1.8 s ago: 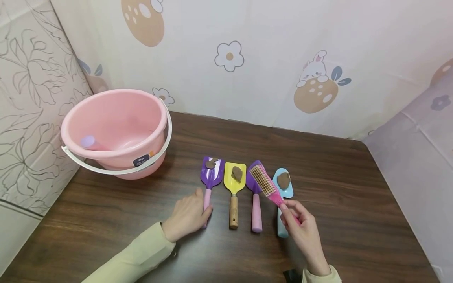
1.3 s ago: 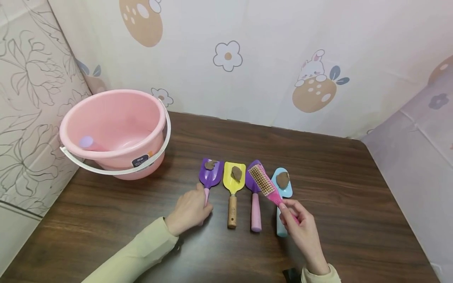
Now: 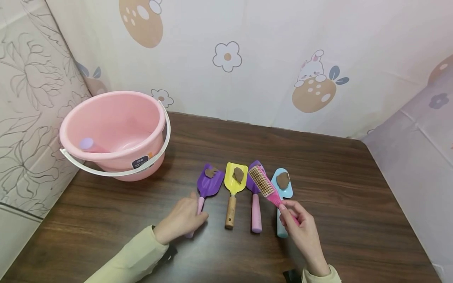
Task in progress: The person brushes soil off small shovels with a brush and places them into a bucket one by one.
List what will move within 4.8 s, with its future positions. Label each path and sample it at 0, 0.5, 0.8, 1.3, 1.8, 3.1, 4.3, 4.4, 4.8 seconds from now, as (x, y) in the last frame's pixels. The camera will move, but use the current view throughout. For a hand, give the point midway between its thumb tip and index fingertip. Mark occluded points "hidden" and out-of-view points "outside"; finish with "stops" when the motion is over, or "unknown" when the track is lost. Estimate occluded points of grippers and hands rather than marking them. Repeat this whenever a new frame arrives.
pink scrub brush: (271, 193) (270, 194) (269, 195) (258, 202) (254, 207) (270, 192) (251, 211) stops
square purple shovel with pink handle: (203, 196) (211, 199) (214, 202) (222, 205) (226, 207) stops
small brown soil clump: (211, 173) (220, 174) (225, 177) (233, 179) (239, 181) hidden hidden hidden hidden
left hand: (206, 204) (213, 210) (217, 213) (224, 223) (228, 226) stops
right hand: (288, 207) (286, 207) (284, 208) (277, 212) (273, 217) (288, 207) (271, 222) (271, 222) (273, 217)

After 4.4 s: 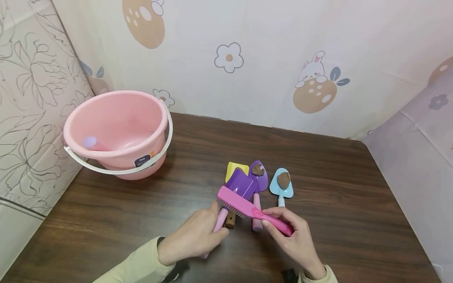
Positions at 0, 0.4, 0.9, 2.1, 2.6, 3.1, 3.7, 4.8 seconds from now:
pink scrub brush: (252, 210) (255, 208) (273, 191) (257, 208) (257, 206) (276, 188) (272, 194) (259, 211)
right hand: (271, 220) (274, 216) (291, 205) (277, 219) (276, 217) (293, 203) (288, 204) (276, 219)

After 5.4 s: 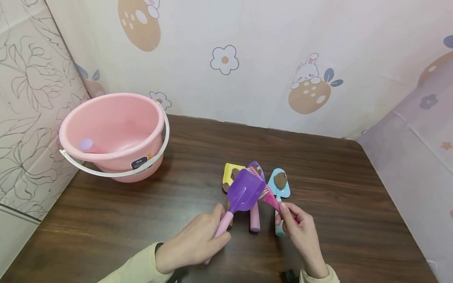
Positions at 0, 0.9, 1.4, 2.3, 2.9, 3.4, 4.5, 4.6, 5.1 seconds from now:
pink scrub brush: (270, 197) (251, 212) (271, 193) (280, 189) (276, 190) stops
square purple shovel with pink handle: (232, 210) (232, 205) (232, 208) (228, 205) (206, 181) (187, 167) (149, 146) (144, 146) (122, 138)
left hand: (231, 231) (234, 225) (231, 230) (228, 225) (207, 202) (190, 187) (154, 163) (149, 162) (125, 155)
right hand: (287, 208) (267, 219) (287, 206) (298, 206) (295, 206) stops

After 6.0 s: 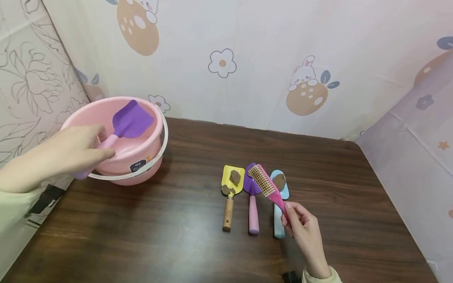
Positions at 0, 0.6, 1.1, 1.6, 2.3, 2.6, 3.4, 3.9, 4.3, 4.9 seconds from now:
square purple shovel with pink handle: (116, 135) (120, 134) (124, 136) (125, 142) (127, 148) (128, 149) (123, 152) (105, 153) stops
left hand: (115, 149) (117, 144) (116, 143) (114, 145) (120, 149) (124, 150) (118, 150) (122, 146) (130, 138) (151, 146)

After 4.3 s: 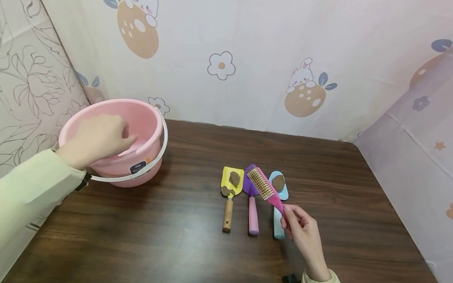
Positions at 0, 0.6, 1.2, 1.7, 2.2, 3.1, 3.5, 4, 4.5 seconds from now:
left hand: (130, 139) (151, 147) (168, 165) (182, 177) (198, 190) (225, 201) (235, 207) (236, 213) (229, 213)

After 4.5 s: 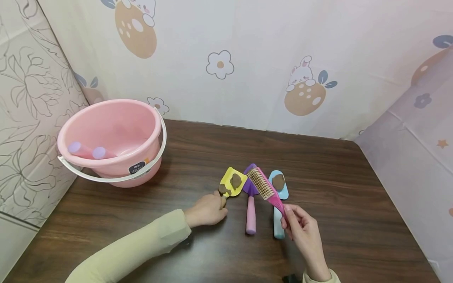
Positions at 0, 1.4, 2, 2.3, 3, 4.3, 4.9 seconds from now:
pink scrub brush: (271, 196) (251, 210) (258, 201) (262, 198) (263, 200) (274, 193) (263, 201)
yellow shovel with wooden handle: (226, 196) (227, 205) (225, 206) (225, 205) (223, 208) (229, 212) (227, 211)
small brown soil clump: (223, 189) hidden hidden hidden (214, 137) stops
large brown soil clump: (236, 181) (240, 188) (240, 181) (234, 175) (217, 160) stops
left hand: (229, 212) (227, 225) (225, 225) (225, 224) (223, 227) (227, 231) (227, 230)
right hand: (291, 210) (270, 216) (277, 211) (281, 208) (280, 210) (291, 205) (281, 213)

